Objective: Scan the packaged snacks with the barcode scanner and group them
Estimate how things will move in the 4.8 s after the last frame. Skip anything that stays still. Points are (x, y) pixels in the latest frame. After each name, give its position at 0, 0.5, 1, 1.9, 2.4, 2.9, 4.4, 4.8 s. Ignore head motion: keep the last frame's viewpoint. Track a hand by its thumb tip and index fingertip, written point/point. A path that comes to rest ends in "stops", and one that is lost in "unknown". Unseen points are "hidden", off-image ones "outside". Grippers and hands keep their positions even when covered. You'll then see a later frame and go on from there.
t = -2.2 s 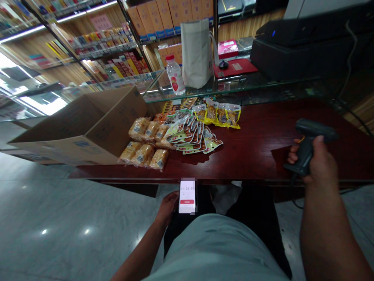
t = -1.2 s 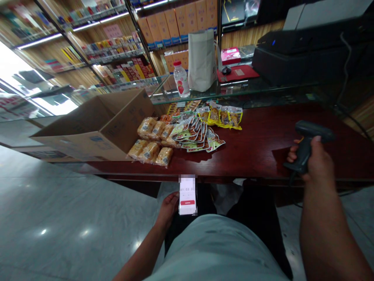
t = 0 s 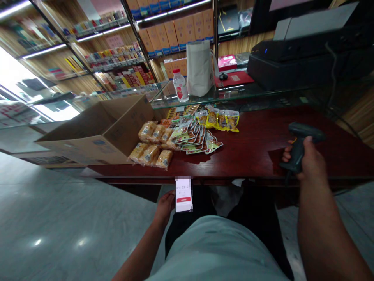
black barcode scanner: (300, 144) (300, 143) (300, 142) (297, 141) (296, 142) (292, 142) (265, 131) (281, 131)
smartphone with lit screen: (183, 194) (183, 191) (183, 186) (183, 178) (183, 177) hidden hidden hidden
light green snack pouch: hidden hidden hidden hidden hidden hidden (240, 130) (251, 135)
left hand: (177, 193)/(178, 192) (177, 189)/(176, 190) (176, 184)/(175, 184) (173, 164)/(171, 163) unknown
right hand: (309, 134)/(290, 142) (309, 135)/(291, 142) (308, 135)/(290, 141) (303, 134)/(287, 140) (301, 135)/(286, 141) (294, 135)/(280, 141) (254, 127)/(251, 133) (266, 129)/(265, 131)

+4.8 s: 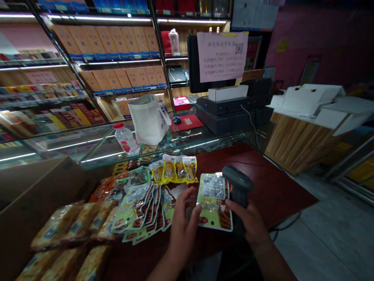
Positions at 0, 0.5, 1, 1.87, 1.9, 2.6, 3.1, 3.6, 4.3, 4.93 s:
black barcode scanner: (238, 195) (248, 190) (249, 199) (265, 185) (267, 183) (272, 185) (274, 189) (265, 190) (223, 198) (213, 186)
light green snack pouch: (214, 201) (218, 195) (218, 177) (229, 167) (231, 166) (243, 149) (244, 153) stops
light green snack pouch: (130, 207) (130, 207) (130, 207) (130, 207) (130, 207) (130, 207) (130, 207) (132, 209) (130, 202) (182, 200)
left hand: (199, 207)/(197, 193) (217, 205)/(212, 205) (211, 193)/(212, 197) (230, 174)/(225, 176) (232, 171)/(226, 174) (243, 147)/(243, 149) (236, 163)/(236, 166) (135, 200)/(129, 199) (133, 210)/(120, 196) (175, 219)/(176, 216)
right hand: (225, 199)/(226, 191) (236, 192)/(238, 189) (245, 200)/(237, 206) (266, 178)/(255, 183) (269, 177)/(257, 182) (273, 179)/(262, 181) (271, 182)/(264, 183) (258, 185)/(256, 187) (217, 197)/(216, 200) (195, 196)/(204, 185)

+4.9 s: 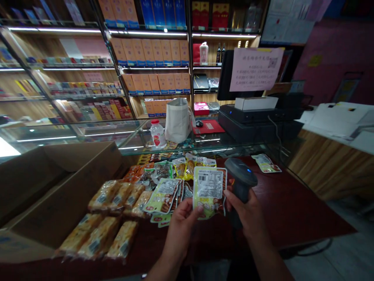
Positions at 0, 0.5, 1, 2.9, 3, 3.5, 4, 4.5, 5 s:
black barcode scanner: (241, 184) (250, 189) (247, 200) (291, 189) (281, 187) (237, 176) (230, 179) (230, 177) (238, 172)
light green snack pouch: (209, 192) (212, 179) (218, 174) (259, 163) stops
light green snack pouch: (162, 196) (162, 196) (162, 196) (162, 196) (162, 196) (164, 196) (165, 191) (197, 191) (208, 189)
left hand: (204, 206)/(203, 205) (210, 194)/(211, 192) (215, 190)/(217, 188) (254, 163)/(250, 162) (249, 167)/(247, 166) (165, 197)/(159, 188) (166, 196)/(156, 183) (193, 193)/(189, 188) (203, 195)/(200, 197)
right hand: (224, 190)/(229, 183) (239, 192)/(239, 193) (239, 203)/(239, 219) (281, 185)/(276, 193) (272, 184)/(268, 193) (231, 176)/(228, 178) (223, 179)/(222, 180) (218, 182)/(222, 181) (226, 175)/(229, 174)

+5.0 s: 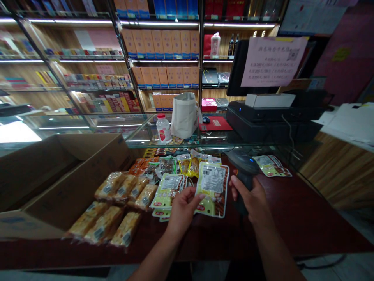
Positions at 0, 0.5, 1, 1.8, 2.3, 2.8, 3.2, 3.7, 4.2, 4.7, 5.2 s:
black barcode scanner: (244, 173) (233, 188) (233, 190) (303, 183) (303, 187) (275, 187) (250, 185) (242, 188) (235, 188) (239, 195) (232, 204)
light green snack pouch: (212, 189) (200, 166) (202, 165) (250, 164) (254, 162) (253, 166) stops
light green snack pouch: (167, 191) (167, 191) (167, 191) (167, 191) (167, 191) (167, 191) (168, 188) (169, 179) (206, 192) (202, 183) (200, 176)
left hand: (206, 194)/(202, 196) (193, 179)/(195, 181) (195, 177)/(196, 183) (252, 167)/(248, 168) (256, 162)/(254, 164) unknown
right hand: (232, 176)/(235, 174) (226, 191)/(226, 202) (227, 193)/(227, 208) (300, 178)/(289, 183) (298, 182)/(288, 186) (269, 183)/(263, 185) (244, 183)/(241, 184) (234, 188)/(233, 189) (220, 195)/(225, 194) (228, 198)/(230, 204) (223, 207)/(225, 219)

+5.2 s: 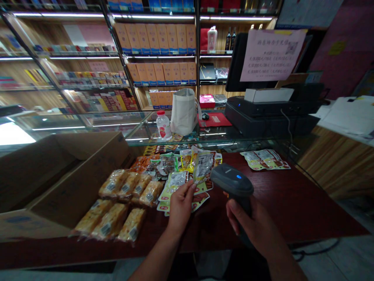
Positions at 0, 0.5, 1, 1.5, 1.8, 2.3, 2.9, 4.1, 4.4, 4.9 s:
black barcode scanner: (236, 195) (247, 193) (306, 190) (314, 197) (304, 197) (260, 188) (245, 191) (237, 190) (242, 190) (243, 195)
light green snack pouch: (203, 170) (214, 170) (255, 156) (256, 158) stops
light green snack pouch: (172, 187) (172, 187) (172, 187) (172, 187) (172, 187) (176, 187) (176, 190) (206, 188) (211, 187) (201, 177)
left hand: (199, 184)/(198, 181) (210, 183)/(209, 182) (250, 164)/(250, 164) unknown
right hand: (227, 198)/(229, 210) (240, 194)/(239, 206) (297, 184)/(288, 190) (304, 193)/(294, 193) (293, 192)/(285, 195) (251, 187)/(248, 188) (236, 191)/(235, 192) (223, 196)/(228, 194) (228, 194)/(232, 191) (235, 197)/(232, 206)

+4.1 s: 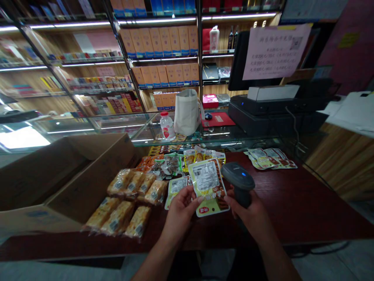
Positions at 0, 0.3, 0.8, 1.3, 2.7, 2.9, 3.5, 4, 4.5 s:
black barcode scanner: (240, 188) (246, 189) (246, 193) (239, 201) (322, 203) (323, 203) (284, 196) (255, 194) (248, 195)
light green snack pouch: (209, 187) (213, 185) (204, 175) (203, 175) (267, 150) (266, 152) (264, 157) stops
light green snack pouch: (176, 191) (176, 191) (176, 191) (176, 191) (176, 191) (176, 191) (176, 191) (179, 192) (205, 192)
left hand: (204, 197)/(201, 190) (209, 197)/(206, 196) (195, 188)/(197, 191) (193, 188)/(197, 189) (269, 148)/(266, 150) unknown
right hand: (226, 195)/(231, 192) (230, 193)/(235, 190) (237, 195)/(235, 204) (232, 205)/(230, 218) (320, 195)/(303, 194) (319, 195)/(302, 195) (277, 191)/(269, 196) (249, 192)/(244, 194) (238, 196)/(238, 197)

